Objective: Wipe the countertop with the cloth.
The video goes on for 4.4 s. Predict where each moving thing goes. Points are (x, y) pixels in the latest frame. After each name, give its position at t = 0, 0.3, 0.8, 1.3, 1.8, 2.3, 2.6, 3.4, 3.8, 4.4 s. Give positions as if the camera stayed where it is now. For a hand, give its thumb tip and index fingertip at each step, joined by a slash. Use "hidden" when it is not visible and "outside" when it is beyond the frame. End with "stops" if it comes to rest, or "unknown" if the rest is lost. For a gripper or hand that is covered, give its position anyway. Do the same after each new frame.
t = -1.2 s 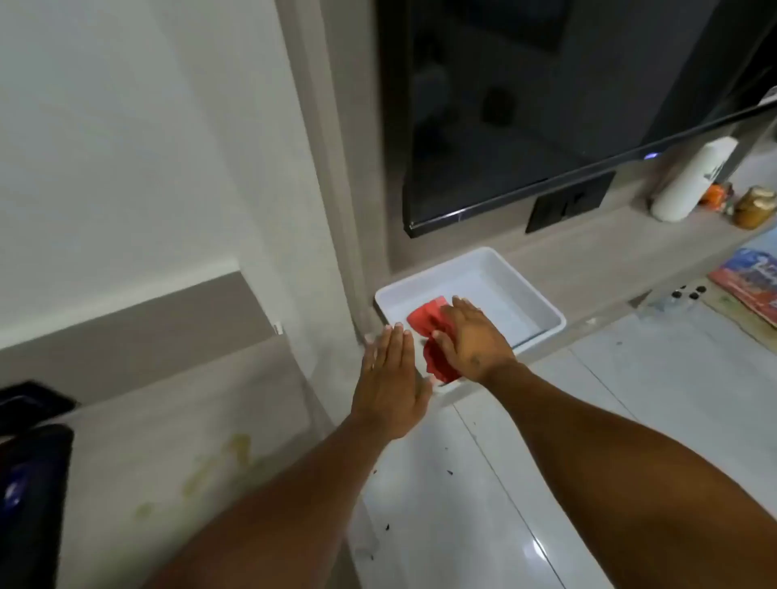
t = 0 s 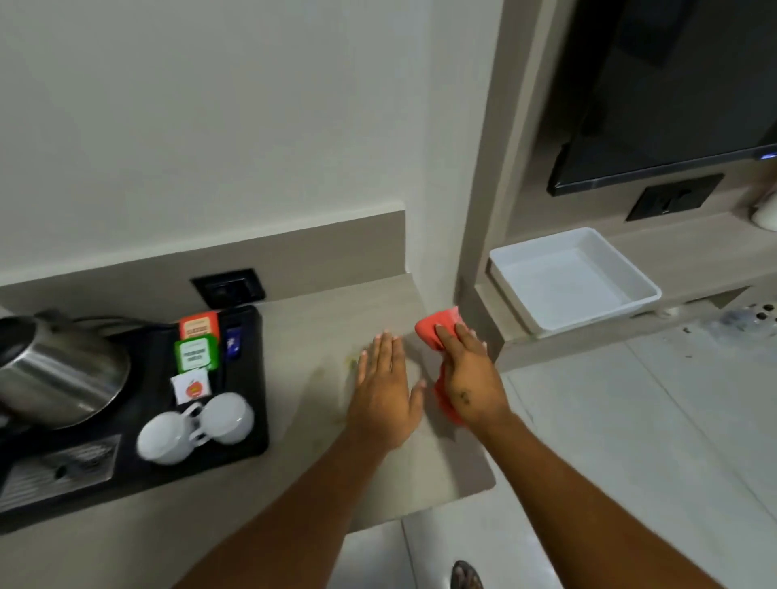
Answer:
red cloth: (444, 359) (429, 455) (420, 447) (415, 361) (383, 318) (348, 317) (340, 330) (343, 399) (348, 418) (346, 437)
left hand: (419, 382)/(395, 338) (330, 488)/(298, 448) (326, 487)/(287, 443) (328, 488)/(290, 445) (327, 488)/(289, 443) (328, 489)/(290, 445) (327, 491)/(289, 443) (329, 487)/(281, 443) (326, 490)/(279, 446) (327, 500)/(278, 448)
right hand: (445, 370)/(440, 323) (423, 443)/(440, 412) (411, 431)/(418, 405) (408, 345)/(412, 332) (376, 308)/(372, 295) (341, 314)/(331, 303) (330, 331)/(321, 320) (327, 406)/(317, 397) (330, 423)/(320, 415) (327, 445)/(318, 433)

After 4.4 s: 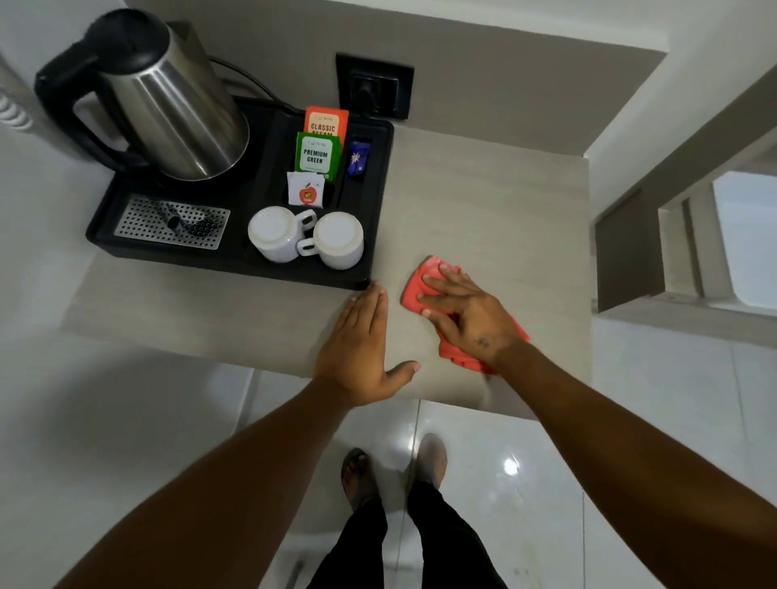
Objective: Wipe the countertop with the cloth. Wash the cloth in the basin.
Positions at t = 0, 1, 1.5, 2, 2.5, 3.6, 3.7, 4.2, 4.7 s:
red cloth: (453, 313) (455, 348) (511, 307) (546, 285) (502, 178) (456, 326) (448, 342) (626, 256) (757, 237)
left hand: (415, 363)/(380, 293) (380, 379)/(382, 299) (388, 379)/(385, 300) (392, 379)/(385, 303) (388, 378)/(388, 300) (407, 381)/(401, 301) (398, 376)/(394, 298) (600, 284)/(594, 225) (748, 248)/(736, 201)
right hand: (430, 313)/(424, 297) (429, 342)/(424, 324) (497, 287)/(503, 271) (544, 264)/(548, 247) (502, 156)/(533, 150) (438, 310)/(442, 283) (433, 329)/(429, 302) (628, 250)/(630, 217) (751, 210)/(756, 200)

